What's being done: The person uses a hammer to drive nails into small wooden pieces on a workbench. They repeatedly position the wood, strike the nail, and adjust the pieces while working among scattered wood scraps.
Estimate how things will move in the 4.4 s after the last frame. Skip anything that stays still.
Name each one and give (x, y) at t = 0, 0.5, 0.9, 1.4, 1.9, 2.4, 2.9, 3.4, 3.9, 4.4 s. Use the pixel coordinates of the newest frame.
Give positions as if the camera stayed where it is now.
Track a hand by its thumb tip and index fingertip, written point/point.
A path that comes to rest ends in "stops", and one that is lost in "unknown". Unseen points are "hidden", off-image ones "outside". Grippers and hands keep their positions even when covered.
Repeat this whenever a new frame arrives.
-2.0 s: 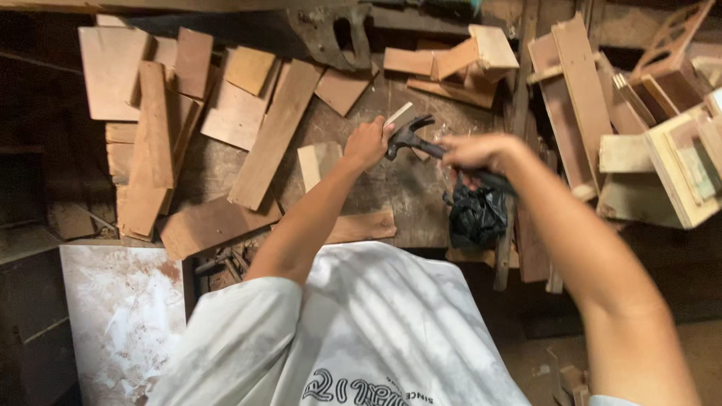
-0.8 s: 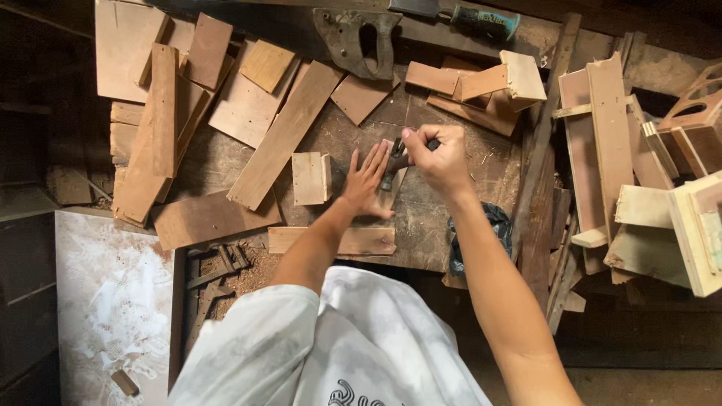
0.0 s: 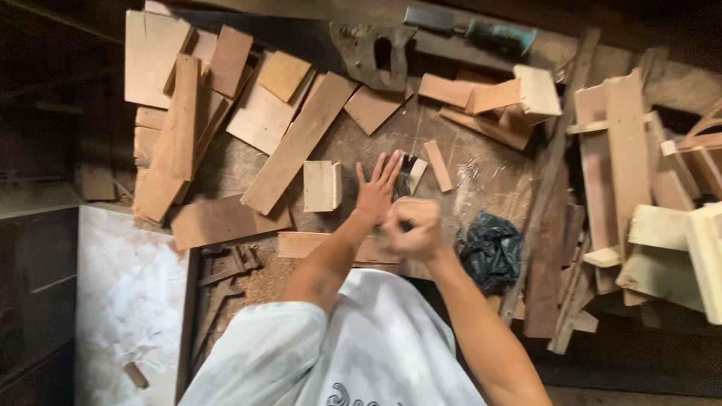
black claw hammer: (403, 189) (460, 192) (503, 194) (503, 187) (442, 188) (430, 134) (431, 132) (434, 183) (415, 197) (417, 203)
small pale wooden board: (413, 178) (408, 196) (411, 193) (407, 184) (406, 177) (406, 177) (406, 177) (407, 179) (331, 169) (280, 161)
left hand: (401, 193)/(397, 151) (414, 195)/(402, 151) (413, 204)/(404, 177) (413, 219)/(396, 180) (412, 232)/(397, 210) (431, 315)/(418, 282) (423, 215)/(400, 203) (409, 207)/(398, 164) (341, 196)/(322, 170) (300, 179)/(275, 164)
right hand: (390, 214)/(397, 225) (530, 157)/(526, 176) (601, 238)/(589, 249) (580, 231)/(572, 247) (483, 159)/(474, 187) (472, 116)/(467, 144) (462, 137)/(463, 165) (457, 205)/(442, 202) (411, 206)/(416, 209) (402, 201)/(418, 201)

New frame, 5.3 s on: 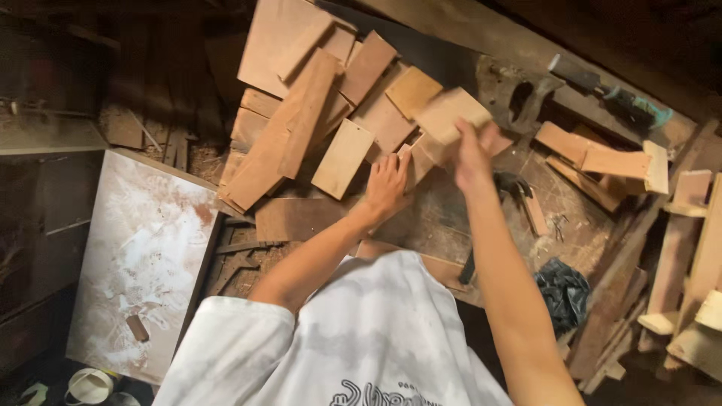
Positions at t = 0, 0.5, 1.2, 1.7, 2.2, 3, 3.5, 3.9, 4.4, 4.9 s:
U-shaped wooden assembly: (453, 117) (408, 135) (404, 135) (401, 152) (376, 154) (434, 195) (478, 216) (472, 208) (556, 239) (578, 245)
hand saw: (468, 73) (460, 110) (497, 86) (499, 55) (491, 102) stops
long wooden plank: (420, 161) (420, 161) (420, 161) (420, 161) (449, 153) stops
left hand: (411, 198)/(408, 152) (423, 176)/(421, 155) (414, 166)/(415, 123) (411, 160)/(389, 131) (342, 143)/(363, 143) (435, 190)/(437, 182) (495, 249)/(488, 200) (489, 241)/(486, 203) (491, 242)/(486, 224) (472, 234)/(467, 222)
right hand: (459, 121)/(479, 115) (511, 136)/(525, 115) (551, 114)/(566, 107) (528, 94)/(561, 72) (419, 162)/(462, 147) (429, 227)/(461, 192) (493, 236)/(506, 226) (499, 231)/(504, 221) (578, 266)/(576, 268) (575, 250)/(592, 256)

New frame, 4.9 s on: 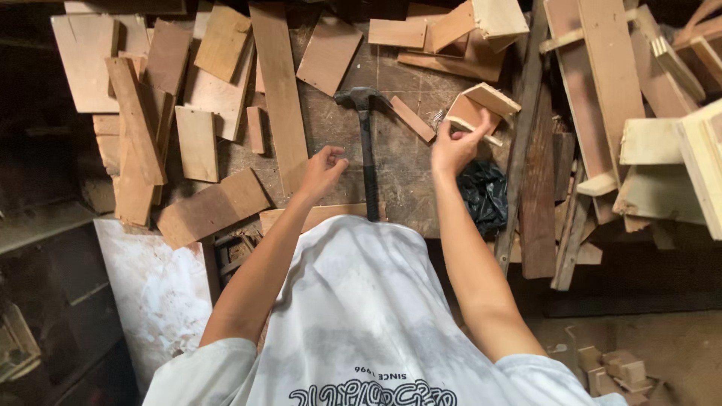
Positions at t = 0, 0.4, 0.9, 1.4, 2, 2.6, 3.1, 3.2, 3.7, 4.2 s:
small pale wooden board: (196, 143) (196, 143) (196, 143) (196, 143) (196, 143) (196, 143) (196, 143) (196, 143) (179, 159) (187, 147)
U-shaped wooden assembly: (482, 112) (490, 92) (472, 122) stops
long wooden plank: (280, 98) (280, 98) (280, 98) (262, 114) (275, 122) (307, 107) stops
narrow thick wooden batten: (137, 121) (137, 121) (137, 121) (137, 121) (119, 150) (222, 154) (248, 149) (242, 145) (244, 116) (222, 136)
short brown wooden slat: hidden hidden hidden hidden (1, 199) (1, 199) (109, 147) (109, 137) (218, 118) (218, 118)
left hand: (345, 161)/(342, 153) (343, 162)/(341, 155) (306, 167)/(306, 162) (199, 191)/(199, 188) (168, 178)/(138, 173) (235, 177)/(219, 162) (175, 159)/(136, 149) (175, 156)/(138, 147) (210, 148)/(187, 131) (212, 167)/(176, 148)
right hand: (447, 120)/(467, 116) (453, 113)/(467, 98) (392, 126)/(420, 107) (270, 185)/(286, 154) (269, 199)/(262, 170) (305, 169)/(316, 146) (261, 173)/(274, 148) (256, 171)/(269, 151) (261, 137)/(277, 120) (255, 147)/(245, 143)

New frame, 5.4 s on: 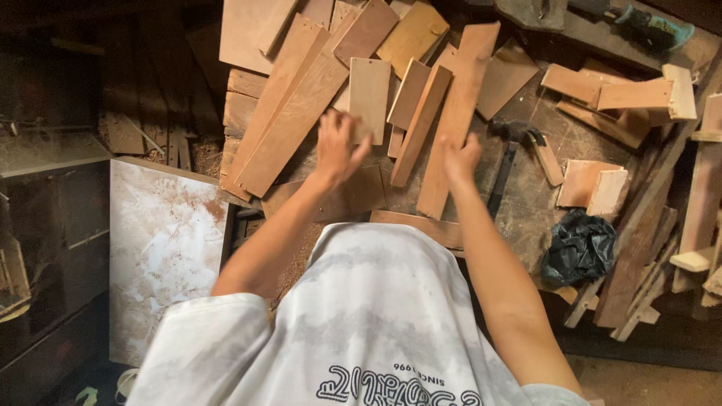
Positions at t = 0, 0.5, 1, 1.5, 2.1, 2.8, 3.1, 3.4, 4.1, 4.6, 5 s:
black claw hammer: (503, 169) (503, 169) (503, 169) (503, 169) (503, 169) (503, 169) (503, 169) (503, 169) (505, 199) (509, 226) (510, 259)
long wooden plank: (458, 120) (512, 99) (479, 128) (397, 119) (475, 146) (445, 161) (453, 159) (423, 165) (402, 186) (374, 191) (363, 194)
narrow thick wooden batten: (421, 125) (421, 125) (421, 125) (421, 125) (426, 139) (414, 144) (409, 152) (402, 171) (389, 170) stops
left hand: (368, 139)/(359, 120) (347, 198)/(347, 154) (382, 208)/(370, 163) (344, 120)/(348, 120) (440, 146)/(425, 118) (376, 180)/(391, 146) (374, 176)/(400, 148) (388, 179)/(401, 140) (425, 201)/(442, 161) (431, 199)/(448, 171) (418, 196)/(434, 175)
right hand: (445, 136)/(454, 136) (489, 121)/(488, 110) (470, 146)/(471, 134) (426, 189)/(420, 185) (472, 179)/(467, 172) (447, 181)/(453, 169) (454, 178)/(462, 169) (425, 187)/(438, 174) (478, 197)/(491, 186) (475, 215)/(479, 209) (488, 232)/(487, 227)

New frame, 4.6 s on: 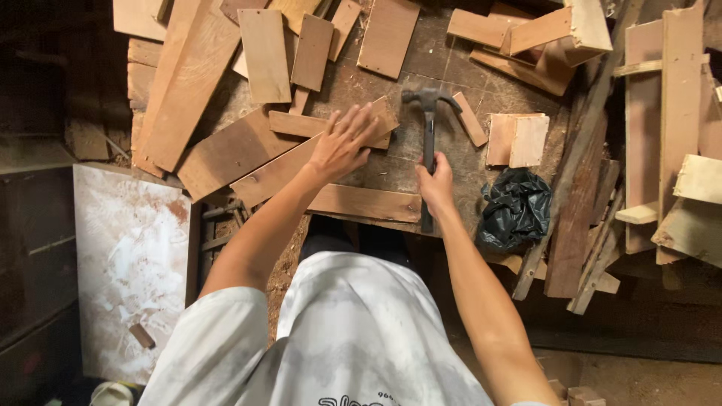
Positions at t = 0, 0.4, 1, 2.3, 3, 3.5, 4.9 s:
black claw hammer: (429, 152) (427, 174) (398, 191) (386, 175) (392, 174) (397, 158) (399, 147)
right hand: (417, 165)/(421, 159) (423, 174)/(424, 170) (398, 184)/(406, 188) (389, 170)/(395, 178) (393, 171)/(400, 180) (400, 150)/(405, 165) (399, 142)/(409, 155)

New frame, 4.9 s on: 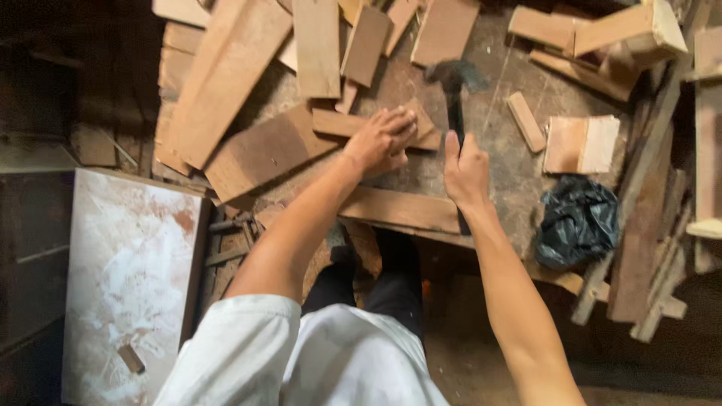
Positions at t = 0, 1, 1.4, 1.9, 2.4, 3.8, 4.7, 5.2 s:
black claw hammer: (457, 133) (454, 154) (461, 169) (450, 173) (438, 154) (437, 140) (436, 135) (436, 133)
long wooden plank: (350, 164) (346, 163) (348, 161) (356, 190) (354, 189) (340, 161) (340, 159) (334, 158)
left hand: (404, 155)/(414, 125) (401, 157)/(413, 125) (397, 157)/(411, 123) (390, 157)/(397, 131) (394, 161)/(394, 126) (395, 153)/(399, 114) (396, 149)/(400, 113) (395, 153)/(396, 123)
right hand: (449, 134)/(456, 152) (446, 156)/(448, 175) (453, 168)/(454, 184) (443, 172)/(449, 181) (428, 153)/(440, 163) (432, 142)/(428, 159) (430, 137)/(433, 148) (433, 141)/(439, 151)

